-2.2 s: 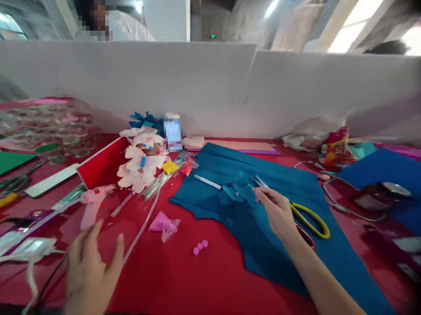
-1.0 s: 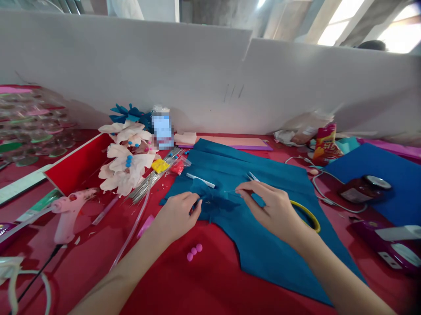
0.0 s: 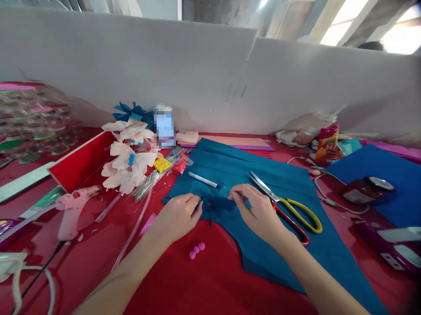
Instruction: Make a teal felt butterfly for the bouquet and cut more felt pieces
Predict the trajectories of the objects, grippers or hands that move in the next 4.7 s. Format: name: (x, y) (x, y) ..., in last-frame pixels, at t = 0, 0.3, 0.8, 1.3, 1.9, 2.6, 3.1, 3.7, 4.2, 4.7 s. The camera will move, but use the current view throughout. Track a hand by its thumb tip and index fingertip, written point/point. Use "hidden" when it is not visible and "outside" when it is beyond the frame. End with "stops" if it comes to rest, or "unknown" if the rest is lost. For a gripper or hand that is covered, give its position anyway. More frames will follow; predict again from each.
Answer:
right hand: (234, 194)/(230, 199) (232, 194)/(228, 198) (231, 194)/(227, 199) (229, 198)/(224, 204) (230, 202)/(224, 201) (230, 205)/(225, 202) (230, 203)/(224, 201) (233, 207)/(225, 202) (229, 206)/(222, 204) (228, 207)/(221, 205)

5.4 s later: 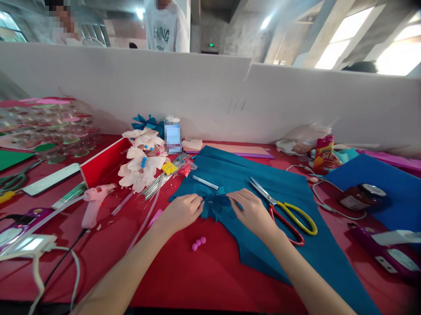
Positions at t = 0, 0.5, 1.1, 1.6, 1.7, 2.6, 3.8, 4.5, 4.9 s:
left hand: (202, 203)/(202, 206) (203, 203)/(201, 207) (202, 204)/(200, 207) (202, 204)/(200, 208) (202, 204)/(200, 207) (203, 205)/(201, 207) (203, 203)/(199, 209) (199, 197)/(193, 204) (212, 187)/(215, 179)
right hand: (230, 198)/(221, 197) (233, 199)/(227, 199) (235, 204)/(230, 204) (234, 205)/(230, 205) (234, 205)/(230, 205) (233, 204)/(229, 207) (225, 188)/(222, 195) (218, 187)/(215, 193) (215, 186)/(212, 189)

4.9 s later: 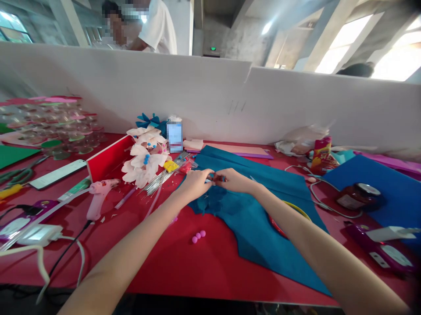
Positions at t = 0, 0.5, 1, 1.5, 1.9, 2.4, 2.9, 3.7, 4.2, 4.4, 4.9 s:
left hand: (213, 183)/(215, 176) (213, 181)/(217, 179) (214, 181)/(214, 183) (214, 182)/(215, 183) (214, 184)/(215, 183) (215, 184)/(213, 183) (213, 185)/(213, 184) (211, 187)/(213, 184) (201, 179)/(202, 171) (191, 178)/(192, 173) (199, 190)/(199, 184)
right hand: (216, 183)/(213, 185) (219, 185)/(217, 182) (216, 185)/(216, 189) (215, 186)/(217, 191) (214, 188)/(215, 192) (214, 188)/(215, 193) (214, 188)/(218, 195) (214, 188)/(219, 196) (210, 190)/(215, 194) stops

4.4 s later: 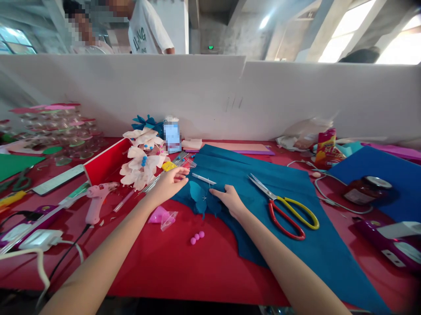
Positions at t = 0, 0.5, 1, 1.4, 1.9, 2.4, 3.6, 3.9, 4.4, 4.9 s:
teal felt butterfly: (206, 199) (205, 199) (205, 198) (208, 198) (208, 198) (196, 203) (216, 193) stops
pink hot glue gun: (99, 196) (99, 196) (99, 196) (99, 196) (99, 196) (99, 196) (105, 194) (107, 193) (117, 197) (118, 197)
left hand: (187, 178)/(189, 173) (196, 189)/(196, 184) (193, 188)/(194, 183) (169, 176)/(173, 174) (191, 192)/(191, 189) (189, 194)/(191, 197) unknown
right hand: (209, 188)/(213, 191) (207, 188)/(211, 191) (213, 184)/(221, 193) (228, 179)/(225, 179) (221, 181)/(228, 189) (205, 198)/(194, 190) (184, 193)/(177, 193) (181, 188)/(173, 189) (182, 193)/(173, 193) (181, 195)/(171, 198)

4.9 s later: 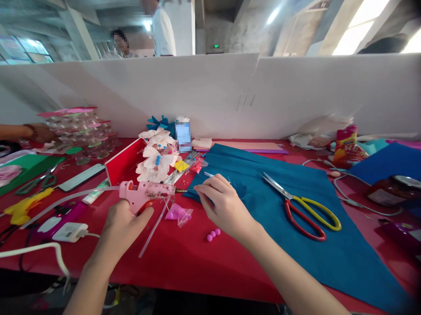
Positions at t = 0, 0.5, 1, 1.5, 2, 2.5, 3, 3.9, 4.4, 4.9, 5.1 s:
teal felt butterfly: (237, 190) (237, 190) (237, 190) (237, 190) (237, 190) (237, 190) (237, 190) (232, 200) (223, 202) stops
pink hot glue gun: (142, 193) (143, 194) (143, 193) (145, 197) (136, 195) (105, 189) (117, 186) stops
short thin wire antenna: (191, 191) (190, 191) (190, 192) (195, 192) (199, 191) (248, 175) (243, 178) (242, 180) (237, 184) (243, 179) (240, 172)
left hand: (150, 206)/(138, 218) (150, 206)/(137, 218) (149, 205)/(138, 217) (152, 208)/(139, 218) (145, 202)/(133, 211) (116, 192)/(108, 195) (124, 190)/(119, 193) (223, 190)/(219, 176) (210, 191)/(216, 190) stops
right hand: (202, 192)/(192, 195) (200, 192)/(192, 196) (199, 193)/(191, 197) (205, 191)/(198, 192) (207, 190)/(203, 192) (253, 179)/(247, 177) (248, 182)/(243, 180) (246, 182)/(242, 181) (246, 182)/(242, 183) (248, 181)/(243, 183) (245, 173)/(240, 174)

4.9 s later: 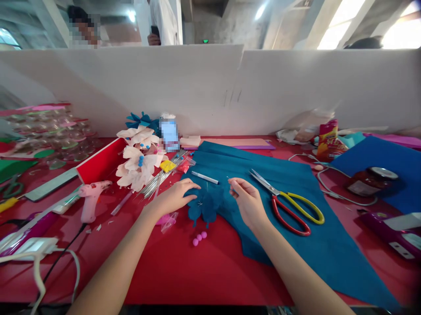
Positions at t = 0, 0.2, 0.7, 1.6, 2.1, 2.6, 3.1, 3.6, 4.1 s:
short thin wire antenna: (228, 179) (225, 171) (208, 170) (208, 173) (209, 175) (209, 175) (210, 177) (200, 185) (196, 190)
left hand: (197, 196)/(202, 191) (196, 195)/(202, 194) (193, 194)/(199, 193) (192, 192)/(194, 196) (192, 193)/(197, 196) (192, 192)/(199, 195) (193, 192)/(194, 195) stops
right hand: (233, 181)/(228, 183) (229, 172)/(225, 173) (212, 171)/(209, 173) (212, 174)/(209, 176) (211, 175)/(209, 176) (211, 175)/(209, 177) (211, 175)/(209, 177) (204, 184)/(201, 186) (201, 192)/(196, 191)

